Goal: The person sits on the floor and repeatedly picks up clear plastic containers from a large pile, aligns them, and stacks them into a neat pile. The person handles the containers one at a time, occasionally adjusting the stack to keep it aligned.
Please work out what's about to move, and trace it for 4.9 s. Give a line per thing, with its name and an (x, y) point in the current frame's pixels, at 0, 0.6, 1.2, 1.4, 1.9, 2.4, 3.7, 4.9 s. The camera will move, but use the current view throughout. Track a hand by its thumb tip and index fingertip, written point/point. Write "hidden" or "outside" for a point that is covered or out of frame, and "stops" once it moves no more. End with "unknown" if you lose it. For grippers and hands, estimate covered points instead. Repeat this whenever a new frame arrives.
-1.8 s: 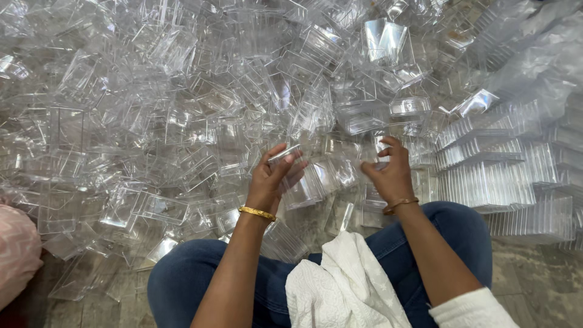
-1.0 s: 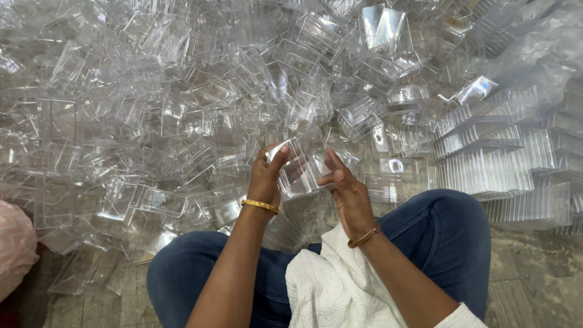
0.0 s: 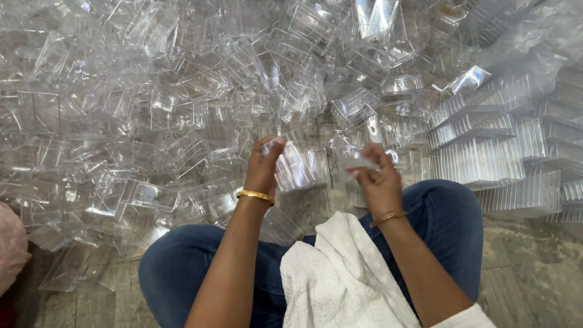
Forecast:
stack of clear plastic containers: (299, 168) (300, 171) (296, 166) (294, 163) (298, 165) (289, 158) (302, 160) (308, 154)
small bunch of nested clear containers: (354, 107) (354, 107) (368, 121) stops
left hand: (283, 140)/(276, 135) (287, 146)/(287, 145) (264, 137)/(273, 141) (264, 136)/(273, 141) (271, 135)/(276, 142) (254, 129)/(264, 141) (266, 128)/(276, 138) (272, 128)/(273, 140)
right hand: (352, 176)/(360, 149) (331, 196)/(335, 151) (344, 153)/(342, 129) (341, 162)/(341, 142) (319, 162)/(310, 151) (355, 141)/(356, 135) (356, 138)/(358, 119) (357, 145)/(356, 126)

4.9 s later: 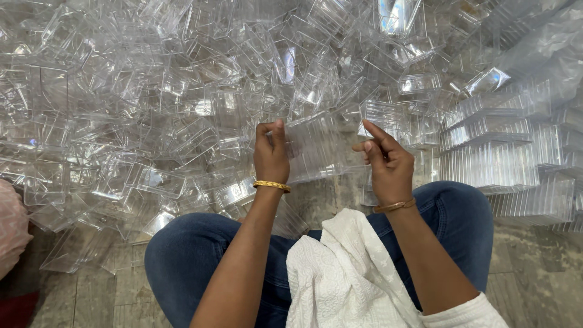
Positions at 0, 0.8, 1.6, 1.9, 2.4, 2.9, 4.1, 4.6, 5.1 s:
stack of clear plastic containers: (314, 149) (320, 149) (322, 131) (377, 122) (326, 174) (323, 198) (280, 147) (291, 163) (298, 169)
left hand: (280, 120)/(280, 132) (283, 126)/(289, 137) (275, 127)/(280, 108) (265, 153)/(274, 143) (279, 133)/(269, 104) (307, 159)/(312, 158) (257, 111)/(252, 93) (279, 117)/(277, 104) (297, 130)/(287, 105)
right hand: (365, 142)/(366, 123) (349, 148)/(345, 130) (351, 153)/(350, 124) (392, 146)/(395, 125) (343, 183)/(349, 146) (338, 203)/(348, 141) (325, 127)/(320, 95) (350, 102)/(346, 99) (335, 132)/(324, 114)

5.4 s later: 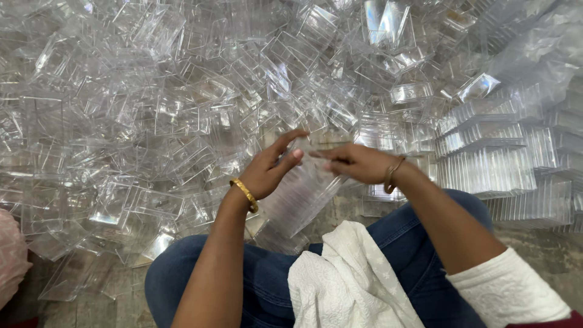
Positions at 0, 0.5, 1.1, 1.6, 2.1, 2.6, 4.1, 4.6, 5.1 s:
stack of clear plastic containers: (301, 193) (291, 186) (294, 182) (294, 180) (567, 281) hidden hidden hidden hidden
stack of clear plastic containers: hidden hidden hidden hidden hidden hidden (286, 168) (302, 190) (293, 171)
clear plastic container: (306, 175) (306, 175) (306, 175) (306, 175) (306, 175) (306, 175) (318, 173) (318, 173) hidden
left hand: (300, 151)/(301, 132) (284, 139)/(284, 118) (287, 140)/(287, 117) (271, 136)/(280, 127) (265, 178)/(266, 161) (280, 161)/(270, 138) (271, 139)/(276, 142) (293, 148)/(297, 146) (279, 141)/(279, 150)
right hand: (327, 163)/(313, 149) (338, 153)/(345, 128) (333, 142)/(321, 155) (324, 195)/(331, 163) (544, 274)/(562, 283) (533, 216)/(568, 220) (311, 184)/(313, 166) (339, 186)/(335, 153) (330, 186)/(324, 169)

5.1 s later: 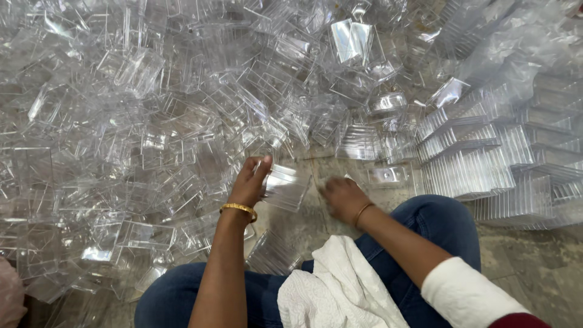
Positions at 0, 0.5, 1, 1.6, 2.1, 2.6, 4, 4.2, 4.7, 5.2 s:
stack of clear plastic containers: (286, 188) (295, 201) (300, 194) (306, 199) (309, 203) (297, 185) (302, 202) (306, 208) (308, 202) (311, 204)
clear plastic container: (388, 175) (388, 175) (366, 171) hidden hidden hidden hidden hidden hidden hidden
left hand: (268, 160)/(271, 169) (287, 168)/(287, 159) (284, 164)/(289, 165) (292, 163)/(299, 162) (303, 171)/(302, 161) (273, 151)/(279, 145) (287, 165)/(290, 166) (298, 170)/(298, 160) (295, 170)/(300, 160) (302, 174)/(303, 154)
right hand: (324, 199)/(317, 183) (343, 190)/(343, 182) (361, 181)/(354, 163) (357, 173)/(364, 171) (335, 174)/(325, 168) (363, 200)/(349, 179) (396, 168)/(412, 139) (363, 147)/(367, 131) (360, 142)/(363, 130) (413, 134)/(413, 132)

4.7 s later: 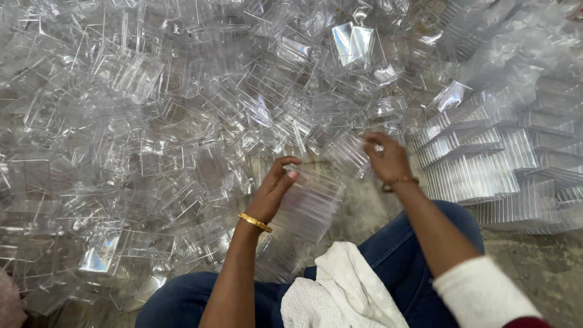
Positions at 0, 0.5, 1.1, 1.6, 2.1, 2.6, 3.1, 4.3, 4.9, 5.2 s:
stack of clear plastic containers: (308, 205) (311, 207) (309, 206) (307, 207) (299, 215) (277, 182) (284, 178) (289, 189) (308, 228) (301, 211)
small bunch of nested clear containers: (348, 153) (348, 153) (348, 153) (348, 153) (348, 153) (348, 153) (348, 153) (376, 153) (358, 155) (358, 155)
left hand: (295, 173)/(300, 163) (302, 177)/(303, 157) (306, 176)/(303, 152) (307, 179)/(299, 165) (304, 185)/(296, 172) (255, 154)/(250, 143) (263, 153)/(257, 140) (277, 162)/(269, 146) (311, 188)/(312, 164) (297, 176)/(296, 162)
right hand: (359, 144)/(363, 133) (413, 136)/(413, 134) (348, 173)/(344, 170) (337, 181)/(330, 173) (348, 164)/(342, 148) (291, 247)/(294, 238) (289, 257)/(291, 240) (394, 144)/(391, 141) (331, 192)/(322, 190) (362, 157)/(374, 145)

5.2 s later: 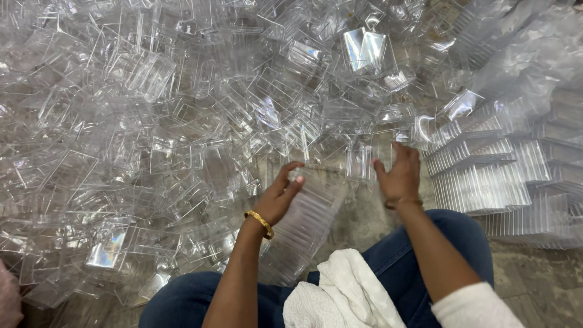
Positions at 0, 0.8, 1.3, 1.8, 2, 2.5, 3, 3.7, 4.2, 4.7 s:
stack of clear plastic containers: (305, 214) (312, 224) (309, 190) (320, 176) (324, 169) (321, 182) (366, 169) (424, 176) (424, 178) (451, 171)
left hand: (303, 179)/(303, 165) (313, 184)/(315, 163) (287, 161)/(284, 141) (293, 163)/(284, 145) (305, 166)/(294, 142) (284, 161)/(291, 142) (276, 153)/(285, 144) (265, 153)/(278, 147) (264, 153)/(279, 147) (265, 154)/(283, 150)
right hand: (368, 162)/(381, 151) (350, 185)/(334, 189) (322, 215)/(323, 188) (324, 207)/(339, 181) (315, 207)/(333, 172) (345, 197)/(362, 149) (382, 192)/(380, 129) (393, 213)/(394, 200) (383, 213)/(384, 207) (419, 193)/(415, 185)

